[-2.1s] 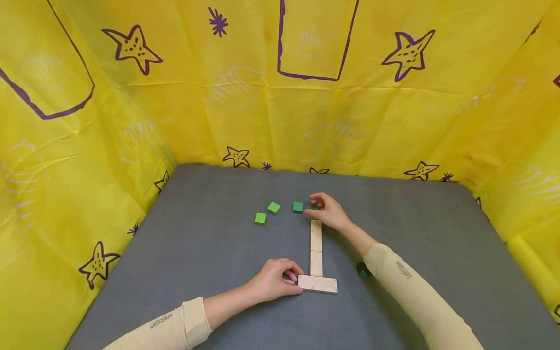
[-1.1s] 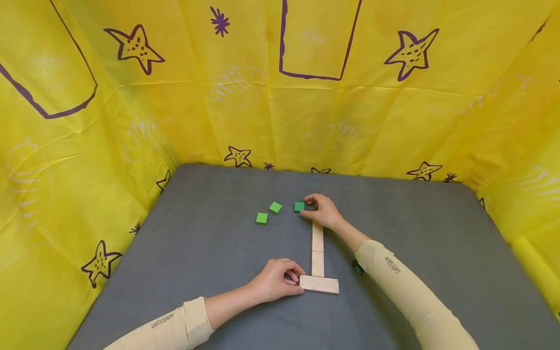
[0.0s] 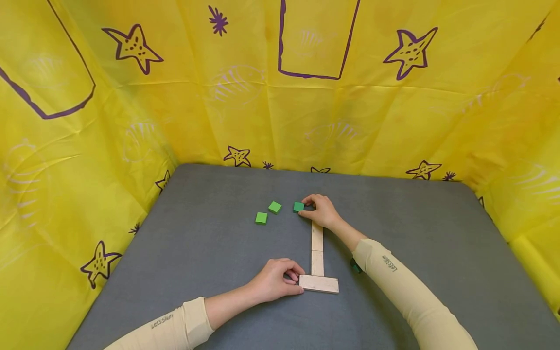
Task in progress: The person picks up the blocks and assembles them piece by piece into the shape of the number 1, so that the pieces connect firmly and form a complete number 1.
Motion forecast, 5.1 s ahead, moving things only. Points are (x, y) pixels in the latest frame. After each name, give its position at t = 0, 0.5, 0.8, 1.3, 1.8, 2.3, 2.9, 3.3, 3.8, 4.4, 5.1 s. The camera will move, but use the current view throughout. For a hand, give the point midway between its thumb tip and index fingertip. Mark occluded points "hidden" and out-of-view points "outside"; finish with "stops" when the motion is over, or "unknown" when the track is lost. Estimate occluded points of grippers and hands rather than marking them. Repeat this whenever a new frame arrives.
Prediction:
dark green square block: (298, 207) (300, 207) (301, 206) (306, 207) (311, 207) (315, 210) stops
right hand: (298, 209) (299, 209) (301, 208) (307, 209) (312, 210) (315, 213) stops

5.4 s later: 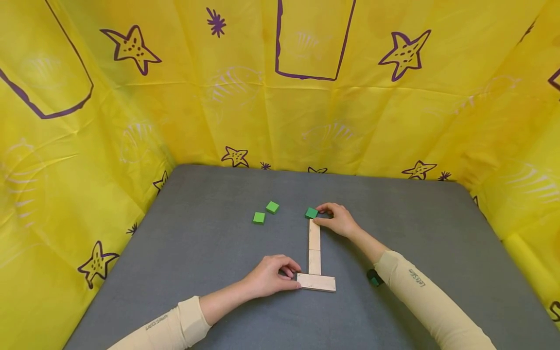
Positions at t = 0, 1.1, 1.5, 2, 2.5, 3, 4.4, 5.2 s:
light green square block: (259, 218) (259, 218) (259, 218) (259, 218) (259, 217) (259, 217) (260, 219) (272, 220)
left hand: (297, 282) (277, 236) (268, 225) (260, 218) (256, 217) (257, 218) (258, 219) (271, 221)

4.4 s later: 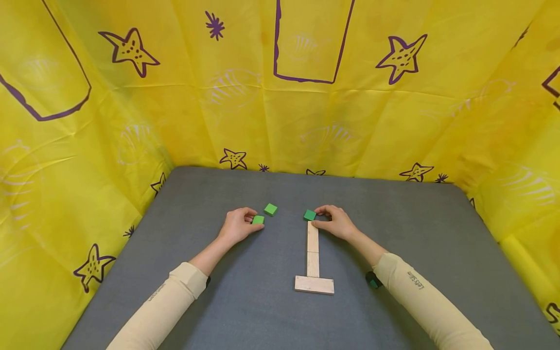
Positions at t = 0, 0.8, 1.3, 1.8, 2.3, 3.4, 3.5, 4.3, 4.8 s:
light green square block: (258, 221) (271, 222) (277, 222) (288, 222) (294, 222) (299, 220) stops
left hand: (256, 221) (269, 223) (276, 223) (287, 223) (293, 224) (299, 222) stops

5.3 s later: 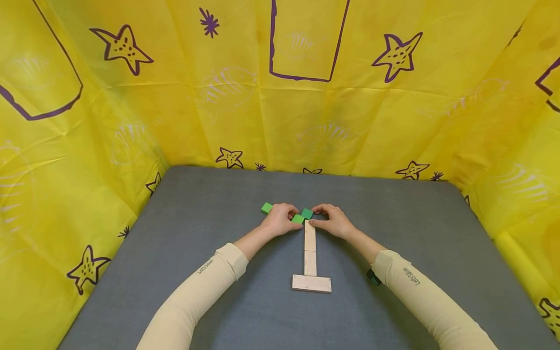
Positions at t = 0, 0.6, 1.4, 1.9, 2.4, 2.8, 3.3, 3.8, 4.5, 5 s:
left hand: (298, 221) (296, 220) (290, 217) (284, 215) (276, 211) (269, 209) (266, 207) stops

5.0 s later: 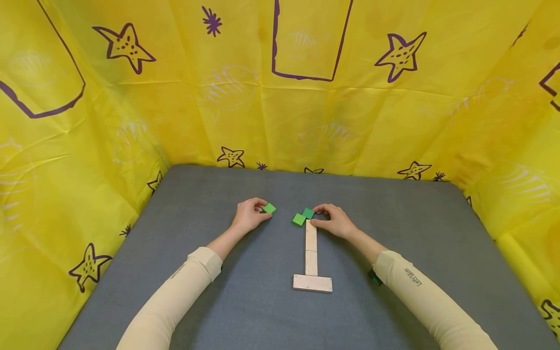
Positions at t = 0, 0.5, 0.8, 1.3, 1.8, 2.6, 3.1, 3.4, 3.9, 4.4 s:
light green square block: (270, 208) (271, 208) (273, 209) (277, 213) (283, 220) (288, 224) stops
left hand: (265, 210) (266, 210) (269, 211) (272, 215) (279, 223) (285, 227) stops

